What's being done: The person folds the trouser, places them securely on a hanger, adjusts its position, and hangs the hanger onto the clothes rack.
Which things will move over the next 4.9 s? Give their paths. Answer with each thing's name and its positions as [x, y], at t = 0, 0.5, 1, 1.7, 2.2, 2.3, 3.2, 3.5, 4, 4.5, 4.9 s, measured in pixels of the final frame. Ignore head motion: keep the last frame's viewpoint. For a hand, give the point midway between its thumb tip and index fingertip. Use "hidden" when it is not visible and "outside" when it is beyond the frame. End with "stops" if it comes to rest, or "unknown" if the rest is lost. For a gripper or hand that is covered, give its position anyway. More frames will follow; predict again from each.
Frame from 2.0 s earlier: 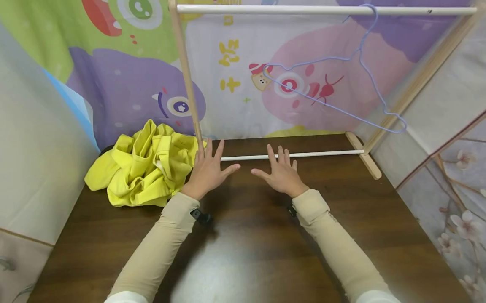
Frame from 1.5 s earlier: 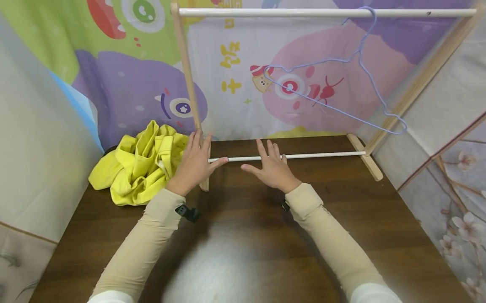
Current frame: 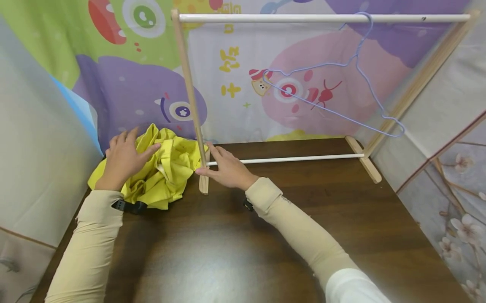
yellow trousers: [155, 168] [155, 168] [155, 168] [155, 168] [150, 165] [151, 166] [147, 168] [144, 170] [144, 177] [145, 183] [151, 197]
left hand: [152, 136] [142, 147] [135, 152] [136, 158] [143, 167] [143, 166] [141, 164] [138, 166] [134, 167] [135, 173] [142, 186]
right hand: [202, 155] [195, 159] [190, 155] [175, 161] [172, 169] [173, 169] [173, 172] [171, 174] [169, 173] [170, 174] [178, 183]

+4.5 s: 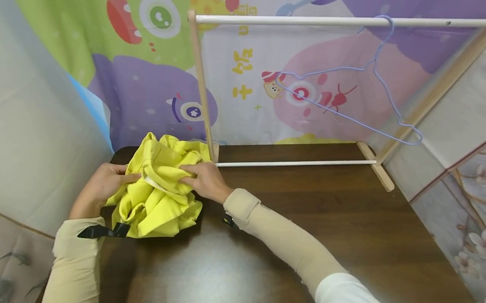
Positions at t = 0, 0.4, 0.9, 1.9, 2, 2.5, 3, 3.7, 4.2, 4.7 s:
yellow trousers: [159, 185] [169, 198] [188, 214] [252, 211] [251, 214] [253, 222] stops
left hand: [145, 171] [153, 185] [172, 202] [239, 199] [241, 201] [245, 207] [242, 203] [244, 195] [248, 193] [249, 196]
right hand: [180, 174] [188, 183] [209, 195] [273, 202] [275, 204] [275, 221] [287, 227] [294, 192] [288, 180] [279, 172]

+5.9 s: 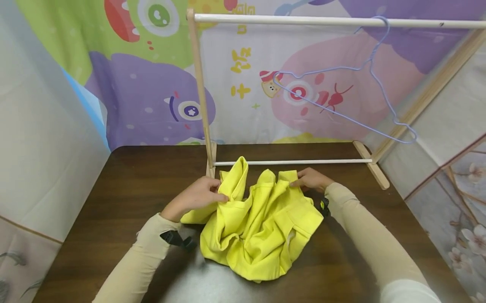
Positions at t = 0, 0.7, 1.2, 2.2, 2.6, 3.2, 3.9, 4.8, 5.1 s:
yellow trousers: [258, 223] [267, 224] [271, 223] [276, 214] [278, 213] [281, 215] [279, 213] stops
left hand: [221, 196] [201, 191] [184, 186] [165, 186] [160, 189] [162, 190] [147, 169] [162, 163] unknown
right hand: [285, 183] [311, 190] [328, 190] [351, 193] [358, 193] stops

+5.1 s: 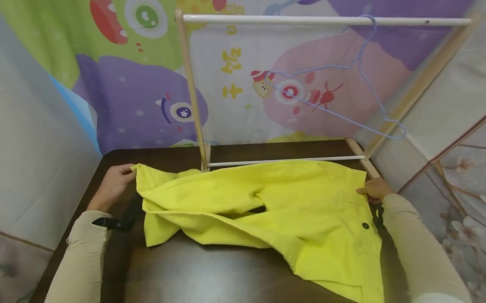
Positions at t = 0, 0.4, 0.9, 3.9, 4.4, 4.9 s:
right hand: [352, 190] [355, 190] [361, 190] [370, 193] stops

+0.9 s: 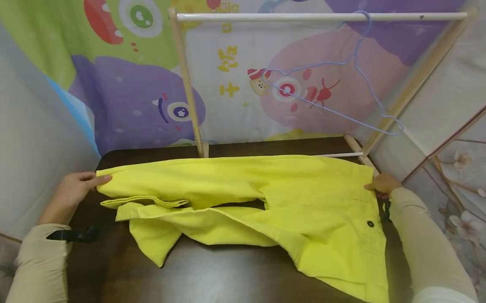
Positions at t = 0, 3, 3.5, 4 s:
left hand: [111, 181] [103, 232] [117, 203] [137, 189]

